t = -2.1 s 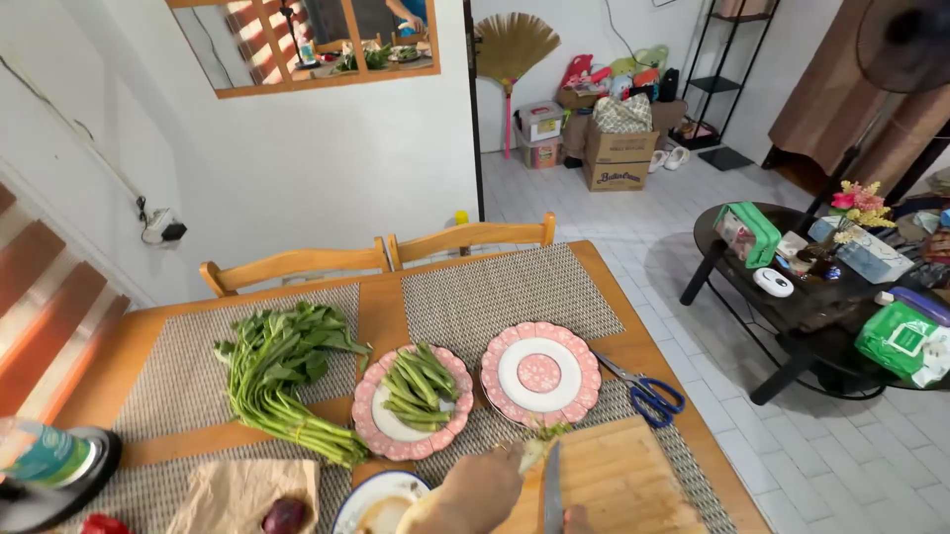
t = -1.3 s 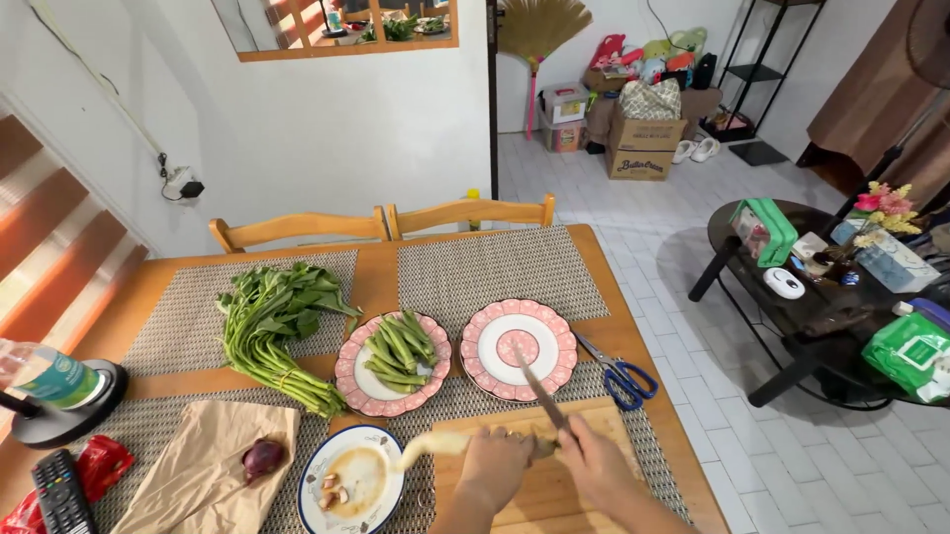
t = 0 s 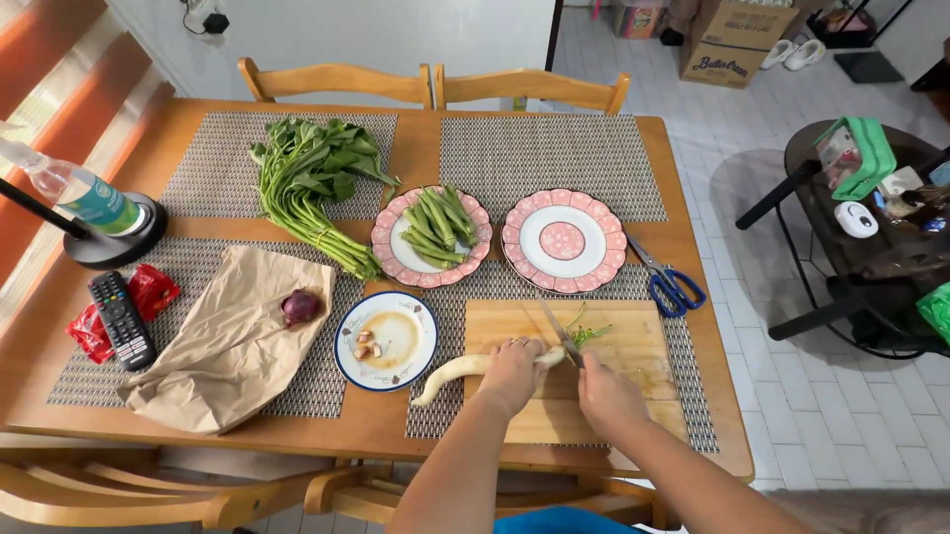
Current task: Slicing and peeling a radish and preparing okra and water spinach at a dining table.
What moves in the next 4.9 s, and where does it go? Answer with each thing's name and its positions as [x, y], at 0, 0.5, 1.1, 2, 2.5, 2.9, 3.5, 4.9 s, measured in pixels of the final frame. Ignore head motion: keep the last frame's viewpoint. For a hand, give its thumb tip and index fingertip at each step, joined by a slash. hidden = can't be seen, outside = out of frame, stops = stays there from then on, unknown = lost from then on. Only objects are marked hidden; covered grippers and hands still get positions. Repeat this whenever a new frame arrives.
left hand: [543, 368]/[543, 356] [540, 361]/[524, 329] [533, 369]/[530, 353] [537, 369]/[532, 356] [538, 364]/[533, 348] [534, 364]/[508, 315] [533, 366]/[527, 350] [525, 374]/[529, 362]
right hand: [582, 372]/[589, 368] [583, 372]/[587, 367] [582, 371]/[588, 369] [587, 378]/[593, 373] [589, 370]/[593, 369] [589, 368]/[593, 367] [587, 366]/[590, 366] [597, 385]/[602, 384]

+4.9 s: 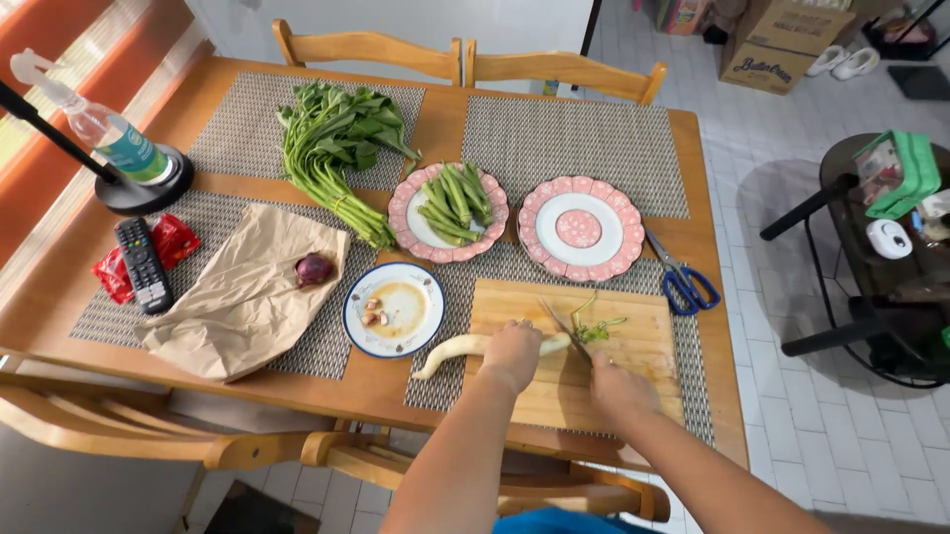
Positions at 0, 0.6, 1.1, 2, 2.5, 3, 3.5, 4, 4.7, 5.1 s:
kitchen knife: [572, 337] [550, 273] [579, 270] [589, 315] [587, 321] [586, 332] [589, 342] [600, 304] [524, 252] [582, 344]
white radish (main piece): [487, 344] [460, 267] [495, 305] [511, 361] [514, 354] [514, 352] [515, 357] [518, 365] [508, 355] [564, 344]
green leafy radish top: [592, 331] [551, 298] [526, 267] stops
left hand: [528, 356]/[533, 345] [464, 261]/[451, 249] [463, 300]/[465, 304] [527, 374]/[521, 352] [548, 373]/[564, 352] [557, 367]/[570, 354] [550, 380]/[563, 353] [513, 380]/[519, 360] [495, 366]/[498, 348] [556, 360]/[554, 341]
right hand: [599, 374]/[603, 373] [540, 310]/[554, 302] [560, 308]/[562, 299] [572, 345]/[573, 346] [608, 347]/[615, 346] [605, 365]/[612, 364] [621, 378]/[623, 375] [605, 342]/[618, 336] [535, 282]/[546, 278] [601, 387]/[606, 381]

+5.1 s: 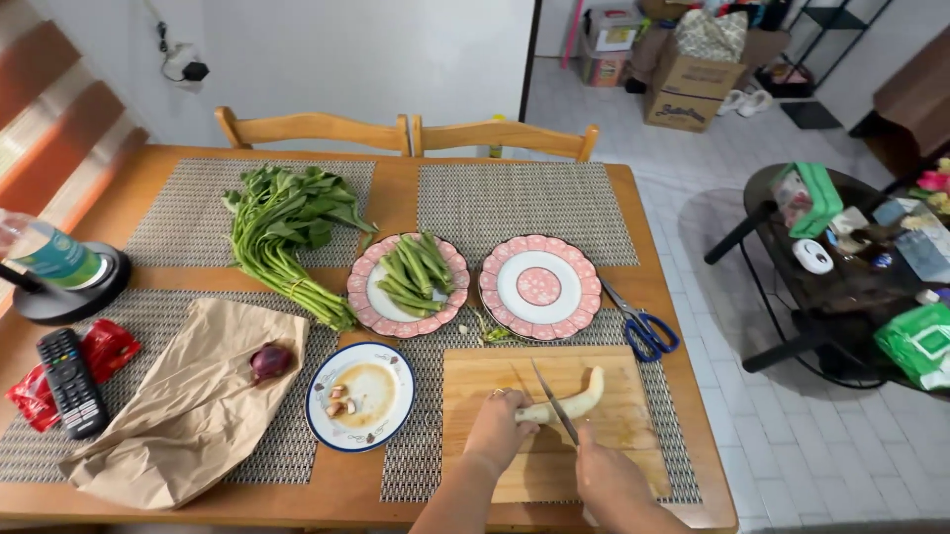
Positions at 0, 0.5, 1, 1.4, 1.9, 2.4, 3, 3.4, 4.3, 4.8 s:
kitchen knife: [558, 408] [550, 412] [542, 407] [537, 399] [533, 397] [541, 402] [524, 386] [521, 385] [548, 396] [447, 440]
white radish (main piece): [540, 412] [535, 415] [531, 416] [530, 412] [527, 414] [527, 420] [511, 403] [497, 392] [454, 381] [476, 382]
left hand: [534, 431]/[529, 410] [532, 430]/[524, 412] [530, 429]/[523, 411] [528, 426]/[524, 410] [525, 427]/[522, 411] [517, 429]/[521, 410] [503, 415]/[509, 394] [498, 403]/[494, 384] [437, 348]/[464, 354] [459, 356]/[487, 360]
right hand: [584, 454]/[588, 446] [573, 464]/[576, 454] [568, 466]/[566, 448] [560, 456]/[560, 441] [555, 451]/[554, 433] [555, 441]/[564, 421] [541, 432]/[540, 386] [545, 427]/[542, 377] [550, 423]/[568, 401] [489, 466]/[477, 387]

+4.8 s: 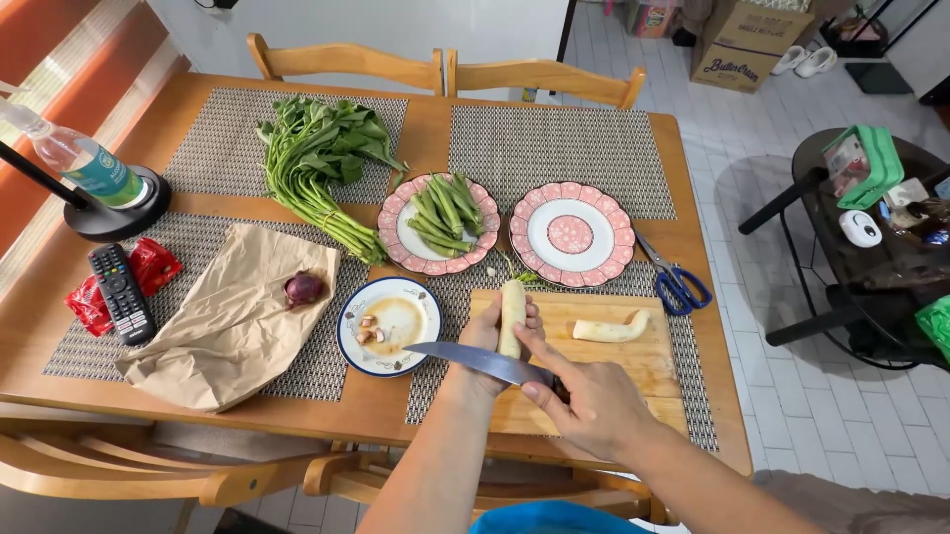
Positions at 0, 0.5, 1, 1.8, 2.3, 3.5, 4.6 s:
kitchen knife: [487, 362] [483, 367] [480, 363] [472, 370] [471, 360] [473, 261] [471, 254]
white radish (main piece): [512, 317] [514, 323] [511, 323] [503, 328] [502, 330] [509, 245] [501, 250]
left hand: [497, 293]/[525, 298] [499, 300]/[529, 304] [499, 303]/[525, 312] [492, 307]/[515, 314] [488, 313]/[510, 320] [497, 228]/[516, 228] [487, 228]/[508, 227]
right hand: [527, 388]/[518, 316] [524, 394]/[512, 327] [524, 388]/[508, 333] [518, 392]/[497, 330] [514, 383]/[496, 343] [520, 285]/[503, 242] [518, 276]/[499, 233]

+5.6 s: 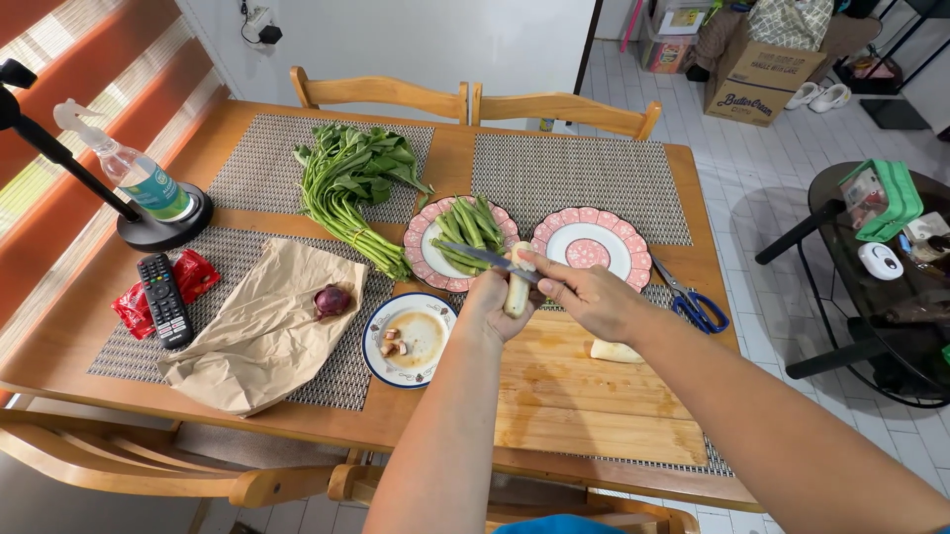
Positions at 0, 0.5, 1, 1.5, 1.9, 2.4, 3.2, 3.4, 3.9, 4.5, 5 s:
kitchen knife: [493, 260] [488, 261] [488, 254] [494, 255] [500, 244] [522, 266] [484, 342] [486, 346] [481, 341] [481, 332] [484, 321]
white radish (main piece): [520, 280] [514, 279] [514, 278] [518, 284] [513, 293] [492, 319] [503, 308] [506, 309] stops
left hand: [511, 251]/[527, 253] [507, 251]/[520, 253] [509, 245]/[526, 252] [512, 259]/[530, 266] [508, 260]/[528, 275] [487, 293]/[508, 309] [491, 284]/[516, 295] [493, 282]/[519, 294] [501, 275]/[523, 287] stops
right hand: [542, 287]/[521, 253] [533, 287]/[517, 256] [534, 279]/[523, 234] [539, 277]/[532, 233] [542, 273]/[530, 246] [548, 303]/[528, 277] [523, 357]/[514, 296] [523, 359]/[507, 305] [519, 359]/[503, 309] [521, 350]/[509, 295] [527, 341]/[509, 294]

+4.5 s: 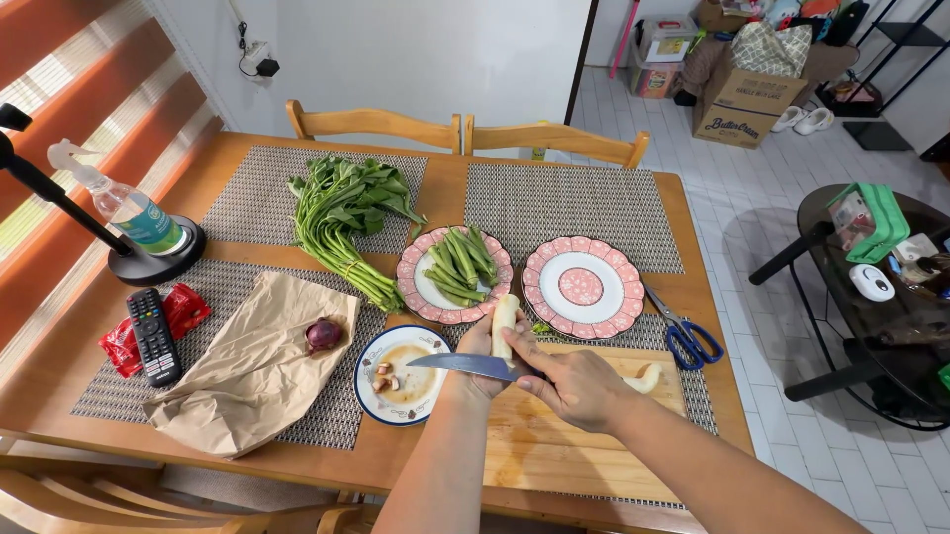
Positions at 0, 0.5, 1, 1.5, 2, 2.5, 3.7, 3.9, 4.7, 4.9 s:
kitchen knife: [478, 365] [481, 353] [480, 348] [485, 329] [487, 322] [488, 320] [508, 288] [510, 291] [482, 384] [478, 377]
white radish (main piece): [505, 329] [506, 331] [507, 332] [506, 339] [508, 339] [508, 342] [491, 348] [490, 348] [501, 341] [500, 340]
left hand: [498, 305]/[519, 315] [498, 307]/[517, 314] [495, 306]/[516, 309] [499, 308]/[513, 312] [504, 309]/[518, 318] [501, 311]/[524, 329] [481, 317]/[514, 329] [478, 319]/[511, 325] [490, 313]/[511, 335] [490, 315]/[511, 336]
right hand: [519, 383]/[506, 327] [524, 374]/[505, 325] [522, 365]/[510, 312] [527, 355]/[514, 320] [528, 349]/[512, 310] [527, 341]/[526, 291] [544, 333]/[517, 300] [537, 325]/[547, 282] [517, 407]/[501, 354] [517, 401]/[496, 358]

